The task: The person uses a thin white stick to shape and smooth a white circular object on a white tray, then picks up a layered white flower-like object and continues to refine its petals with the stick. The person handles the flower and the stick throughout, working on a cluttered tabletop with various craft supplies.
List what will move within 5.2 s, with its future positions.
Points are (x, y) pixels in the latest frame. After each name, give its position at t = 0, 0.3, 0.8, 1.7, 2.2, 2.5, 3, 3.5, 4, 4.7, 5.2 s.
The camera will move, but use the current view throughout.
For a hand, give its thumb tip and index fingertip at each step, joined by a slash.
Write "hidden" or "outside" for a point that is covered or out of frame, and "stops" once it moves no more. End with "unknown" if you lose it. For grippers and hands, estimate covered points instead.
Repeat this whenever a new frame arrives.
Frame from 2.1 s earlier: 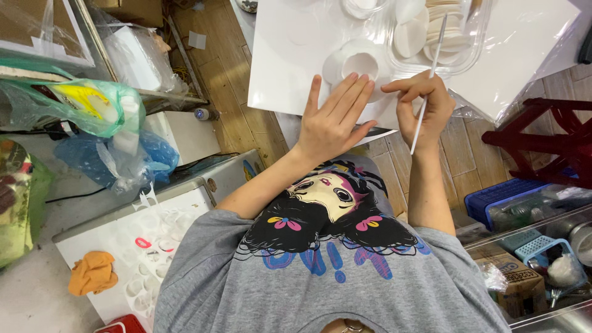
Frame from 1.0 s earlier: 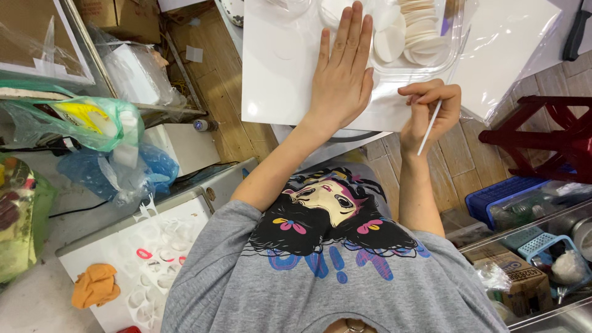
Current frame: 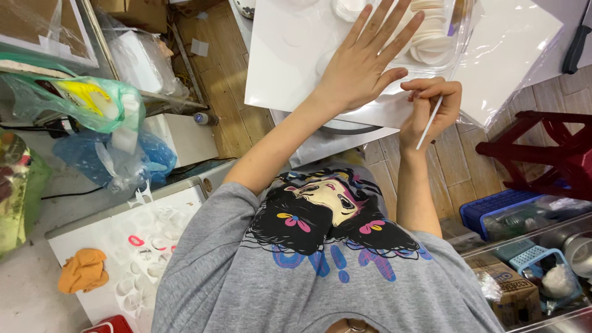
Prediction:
thin white brush: (430, 120) (430, 115) (429, 109) (364, 48) (356, 57) (346, 58) (338, 59) (338, 69) (364, 71) (355, 67) (370, 67)
layered white flower: (339, 68) (353, 79) (306, 47) (323, 76) (321, 78) (317, 84) (307, 91) (305, 97) (303, 60) (301, 84) (313, 69)
metal ring cutter: hidden hidden (310, 45) (340, 74) (338, 83) (336, 91) (334, 96) (332, 99) (336, 66) (329, 93) (332, 86)
left hand: (405, 75)/(417, 15) (361, 61)/(355, 34) (282, 37)/(298, 9) (327, 61)/(340, 41) (328, 68)/(343, 29) (335, 65)/(336, 38) (337, 61)/(346, 43) (339, 60)/(345, 40) (332, 73)/(325, 30) (313, 74)/(321, 38) (320, 52)/(326, 24)
right hand: (421, 88)/(429, 92) (420, 84)/(427, 87) (419, 78)/(424, 82) (357, 53)/(365, 59) (355, 73)/(357, 71) (355, 78)/(350, 76) (353, 80)/(346, 77) (349, 81)/(348, 83) (357, 51)/(364, 53) (349, 83)/(348, 78) (345, 89)/(349, 78)

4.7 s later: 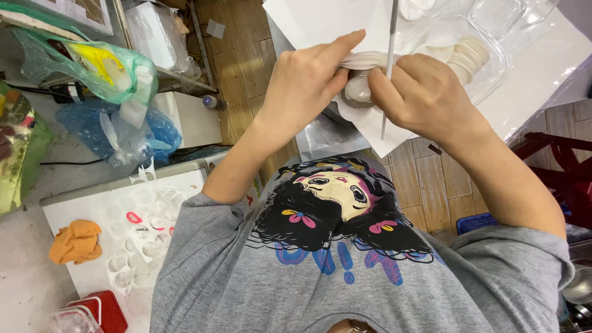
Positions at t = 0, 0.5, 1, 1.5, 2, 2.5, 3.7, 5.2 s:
thin white brush: (389, 65) (406, 67) (431, 55) (435, 60) (432, 90) (457, 37) hidden outside
layered white flower: (363, 74) (371, 60) (365, 53) (366, 62) (318, 50) (319, 55) (313, 47) (373, 52)
metal ring cutter: (359, 89) (365, 82) (369, 65) (368, 74) (388, 80) (399, 47) stops
left hand: (344, 68)/(360, 31) (353, 45)/(365, 16) (358, 90)/(355, 25) (345, 68)/(351, 28) (252, 38)/(301, 26) (282, 48)/(316, 9) (282, 33)/(309, 4) (335, 28)/(396, 4)
right hand: (380, 82)/(381, 75) (376, 87)/(383, 76) (389, 63)/(395, 52) (398, 65)/(398, 68) (413, 69)/(418, 75) (448, 6)/outside outside (430, 14)/(423, 11)

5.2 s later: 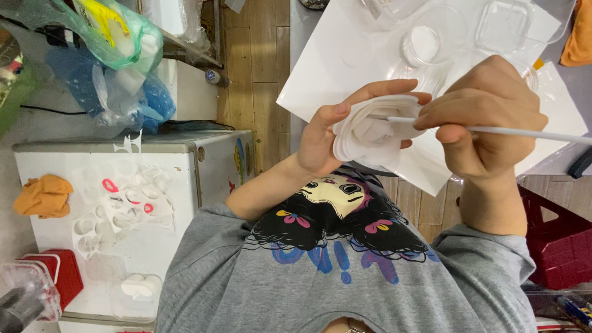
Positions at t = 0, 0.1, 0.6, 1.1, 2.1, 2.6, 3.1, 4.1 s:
thin white brush: (481, 129) (485, 127) (495, 154) (485, 161) (452, 179) hidden hidden (467, 152)
layered white flower: (375, 130) (374, 129) (374, 122) (375, 125) (370, 113) (360, 99) (366, 119) (365, 103)
left hand: (346, 103)/(407, 89) (346, 103)/(407, 90) (334, 102)/(397, 83) (337, 109)/(400, 87) (315, 103)/(382, 68) (314, 83)/(373, 46) (340, 88)/(366, 89) (367, 123)/(361, 77)
right hand: (432, 132)/(427, 113) (425, 126)/(422, 108) (433, 129)/(434, 116) (433, 142)/(435, 123) (426, 156)/(426, 145) (568, 7)/(563, 6) unknown

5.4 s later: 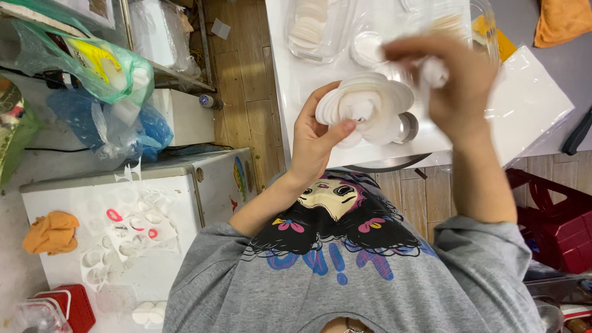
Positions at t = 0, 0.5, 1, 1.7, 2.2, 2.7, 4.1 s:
thin white brush: (432, 74) hidden hidden (456, 120) (431, 154) (431, 176) hidden
layered white flower: (363, 109) (357, 109) (353, 113) (359, 124) (352, 114) (344, 107) (341, 97)
left hand: (351, 125)/(340, 85) (354, 125)/(345, 85) (360, 129)/(346, 86) (370, 140)/(353, 87) (360, 128)/(334, 82) (350, 120)/(327, 85) (347, 110)/(331, 81)

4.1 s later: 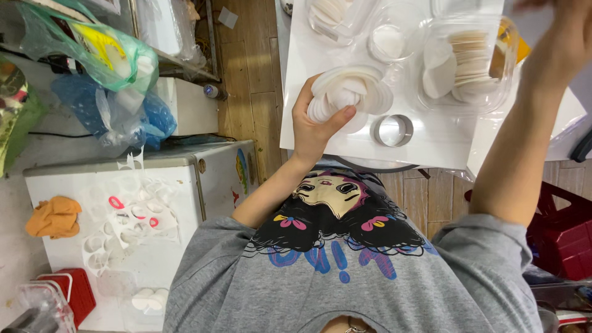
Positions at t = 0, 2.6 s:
right hand: (564, 14)/(520, 20) outside/(519, 9)

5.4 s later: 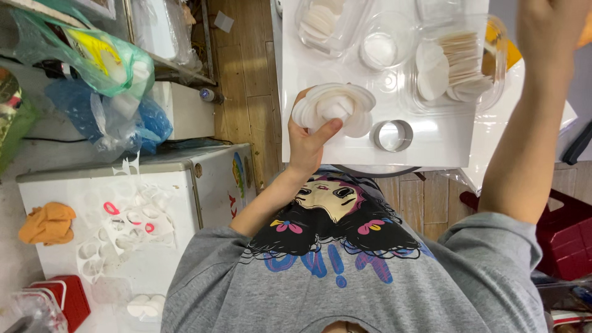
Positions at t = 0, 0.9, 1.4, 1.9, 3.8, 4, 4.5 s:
thin white brush: hidden (436, 193) (387, 265) (397, 302) hidden (517, 72) (482, 171)
layered white flower: (335, 109) (340, 165) (336, 173) (339, 177) (337, 116) (347, 121) (360, 139)
left hand: (341, 121)/(326, 89) (347, 186)/(340, 142) (338, 193)/(328, 152) (340, 192)/(322, 156) (327, 128)/(326, 97) (340, 132)/(337, 97) (357, 155)/(349, 116)
right hand: outside (387, 184)/(389, 168) (363, 259)/(375, 236) (389, 315)/(399, 284) outside/(560, 3) outside/(548, 66) (484, 177)/(455, 150)

